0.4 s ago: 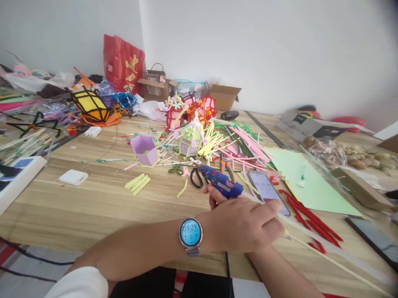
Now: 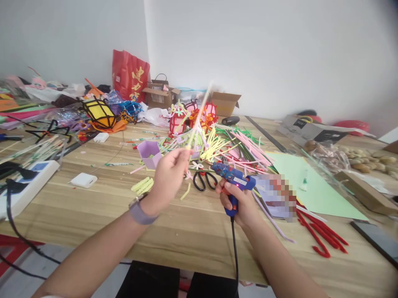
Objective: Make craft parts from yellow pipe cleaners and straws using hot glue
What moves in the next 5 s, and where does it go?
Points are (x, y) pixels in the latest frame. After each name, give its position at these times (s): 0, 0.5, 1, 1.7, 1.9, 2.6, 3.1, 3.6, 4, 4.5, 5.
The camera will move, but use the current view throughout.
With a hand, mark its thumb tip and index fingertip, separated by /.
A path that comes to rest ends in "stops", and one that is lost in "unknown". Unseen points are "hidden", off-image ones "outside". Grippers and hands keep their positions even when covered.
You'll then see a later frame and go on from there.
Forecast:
blue hot glue gun: (234, 178) (227, 182) (223, 183) stops
thin wooden stick with yellow-wrapped end: (199, 118) (196, 159) (202, 160) stops
left hand: (194, 154)/(198, 161) (190, 176)/(188, 187) (188, 178)/(185, 189) (187, 179)/(186, 186) (188, 179)/(187, 184) (189, 180)/(189, 185) stops
right hand: (224, 182)/(220, 189) (214, 185)/(214, 191) (210, 187)/(211, 197) (209, 188)/(211, 198) (209, 188)/(211, 198) (207, 189)/(210, 199) (207, 189)/(212, 200) (207, 189)/(213, 202) (207, 189)/(214, 201) (205, 191)/(215, 202) (207, 189)/(217, 206)

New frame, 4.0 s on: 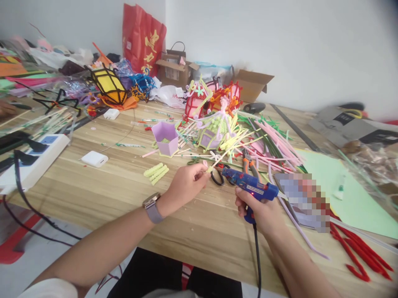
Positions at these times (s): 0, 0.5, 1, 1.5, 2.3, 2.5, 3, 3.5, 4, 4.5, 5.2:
blue hot glue gun: (251, 185) (252, 185) (252, 185) (252, 186) (252, 186) (252, 186) (261, 181) (222, 207) (223, 211) stops
thin wooden stick with yellow-wrapped end: (228, 151) (228, 151) (229, 151) (229, 150) (229, 149) (229, 149) (219, 146) (212, 141) (210, 133) (219, 142) (236, 168)
short yellow pipe cleaner: (202, 185) (202, 185) (202, 185) (202, 185) (202, 185) (202, 185) (202, 185) (202, 185) (202, 185) (203, 188) (214, 170)
left hand: (211, 174)/(208, 181) (210, 174)/(208, 181) (210, 174)/(208, 181) (211, 174)/(208, 181) (211, 173)/(205, 185) (211, 172)/(207, 183) (211, 168)/(209, 176) (203, 158)/(203, 161) (203, 156)/(203, 161) (203, 159)/(206, 157) (209, 167)/(211, 171)
right hand: (233, 187)/(239, 200) (231, 189)/(239, 202) (233, 187)/(243, 207) (233, 187)/(244, 210) (235, 187)/(244, 211) (234, 186)/(244, 212) (246, 184)/(240, 188) (221, 221)/(224, 221) (224, 198)/(232, 207) (207, 185)/(205, 191) (222, 167)/(219, 172)

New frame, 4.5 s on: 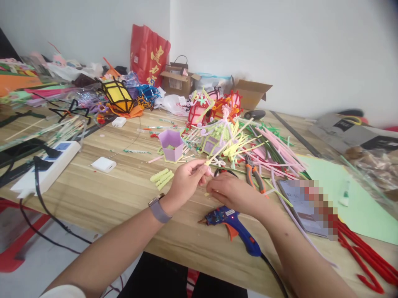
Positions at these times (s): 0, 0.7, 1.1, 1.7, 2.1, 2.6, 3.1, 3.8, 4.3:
thin wooden stick with yellow-wrapped end: (223, 149) (240, 173) (239, 177) (240, 181) (241, 186) (242, 186) (242, 186) stops
short yellow pipe cleaner: (208, 193) (222, 175) (219, 176) (218, 177) (217, 178) (217, 179) (218, 180) (218, 182) (220, 184)
left hand: (208, 165)/(210, 163) (214, 173)/(216, 177) (214, 174)/(214, 180) (213, 174)/(214, 181) (213, 176)/(213, 183) (213, 177)/(217, 182) (216, 180)/(213, 187) (217, 183)/(214, 189) (220, 184)/(216, 191)
right hand: (211, 190)/(210, 196) (226, 173)/(224, 177) (225, 174)/(223, 179) (223, 174)/(221, 181) (220, 176)/(220, 182) (222, 176)/(221, 182) (221, 178)/(221, 184) (225, 179)/(222, 185) (224, 181)/(222, 187)

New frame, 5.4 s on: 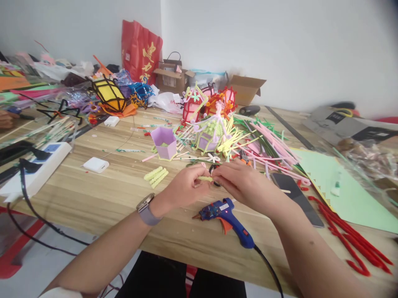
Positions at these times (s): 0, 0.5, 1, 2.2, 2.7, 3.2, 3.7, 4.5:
thin wooden stick with yellow-wrapped end: (236, 183) (237, 184) (239, 185) (276, 225) (241, 169) (241, 170) (242, 175) (240, 184)
short yellow pipe cleaner: (207, 178) (207, 179) (207, 180) (216, 193) (210, 177) (214, 179) (216, 179) (213, 185)
left hand: (209, 183)/(210, 186) (210, 184)/(212, 186) (210, 184)/(212, 188) (213, 196)/(207, 196) (204, 175)/(203, 180) (208, 184)/(209, 190) (219, 184)/(215, 184) (210, 186)/(204, 194)
right hand: (215, 177)/(215, 184) (216, 177)/(216, 186) (216, 178)/(214, 186) (220, 184)/(220, 191) (214, 184)/(212, 190) (219, 177)/(217, 180) (227, 178)/(224, 179) (219, 184)/(215, 185)

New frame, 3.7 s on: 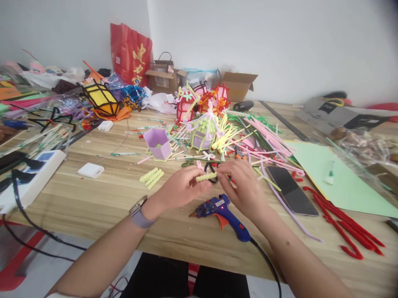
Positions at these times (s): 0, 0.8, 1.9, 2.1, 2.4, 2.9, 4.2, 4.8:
thin wooden stick with yellow-wrapped end: (234, 171) (233, 180) (234, 177) (235, 178) (236, 177) (236, 180) (226, 168) (229, 167)
left hand: (212, 181)/(209, 182) (205, 184)/(199, 191) (204, 181)/(201, 191) (205, 184)/(203, 188) (207, 182)/(209, 185) (206, 183)/(204, 188) (218, 194)/(204, 191) (213, 194)/(211, 198)
right hand: (219, 174)/(216, 175) (213, 181)/(209, 182) (215, 179)/(212, 182) (215, 179)/(213, 182) (218, 178)/(213, 182) (215, 181)/(215, 183) (220, 181)/(215, 186) (216, 182)/(210, 172)

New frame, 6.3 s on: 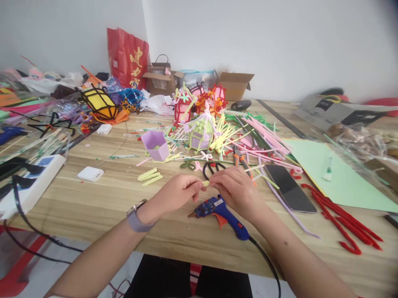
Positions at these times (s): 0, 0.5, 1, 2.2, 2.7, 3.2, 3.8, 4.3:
thin wooden stick with yellow-wrapped end: (231, 175) (234, 172) (235, 177) (228, 173) (228, 172) (224, 171) (221, 169) (226, 165)
short yellow pipe cleaner: hidden hidden hidden (167, 148) (171, 156) (188, 159) (208, 181) (211, 182)
left hand: (204, 181)/(197, 200) (204, 183)/(200, 195) (201, 189)/(203, 190) (165, 160)/(170, 162) (169, 163)/(174, 164) (185, 166)/(185, 168) (210, 187)/(205, 186) (211, 190)/(204, 191)
right hand: (214, 180)/(210, 186) (215, 179)/(213, 182) (214, 179)/(212, 183) (216, 178)/(211, 183) (217, 177)/(211, 183) (217, 176)/(211, 181) (219, 175)/(214, 181) (216, 178)/(212, 178)

